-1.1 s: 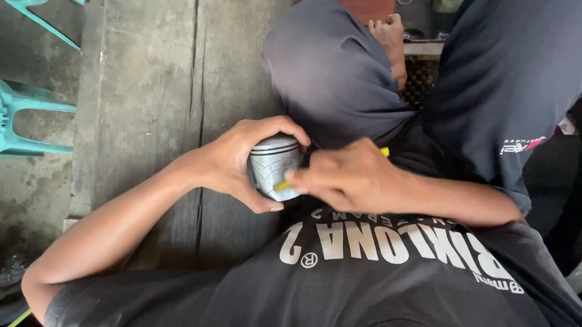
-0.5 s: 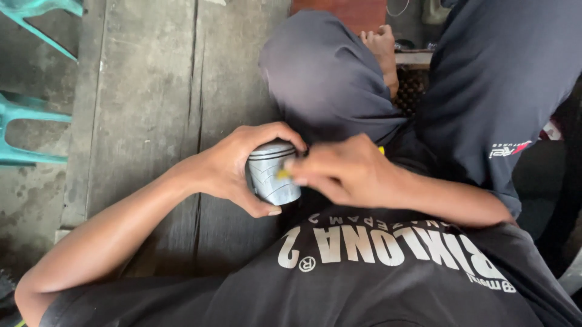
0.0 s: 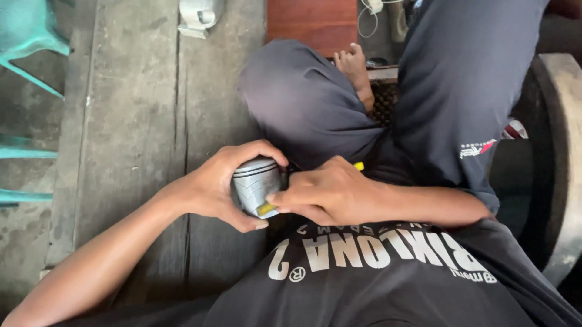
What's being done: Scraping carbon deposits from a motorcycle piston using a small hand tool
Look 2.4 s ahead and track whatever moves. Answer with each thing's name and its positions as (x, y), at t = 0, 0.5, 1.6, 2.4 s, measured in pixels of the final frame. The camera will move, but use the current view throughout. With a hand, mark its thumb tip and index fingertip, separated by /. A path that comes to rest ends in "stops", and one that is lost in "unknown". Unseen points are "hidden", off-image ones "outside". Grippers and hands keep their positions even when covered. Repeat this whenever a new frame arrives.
small yellow scraping tool: (311, 188) (320, 158) (316, 158) (314, 159)
right hand: (289, 205)/(275, 199) (294, 170)/(287, 168) (287, 172)/(280, 162) (286, 172)/(282, 164)

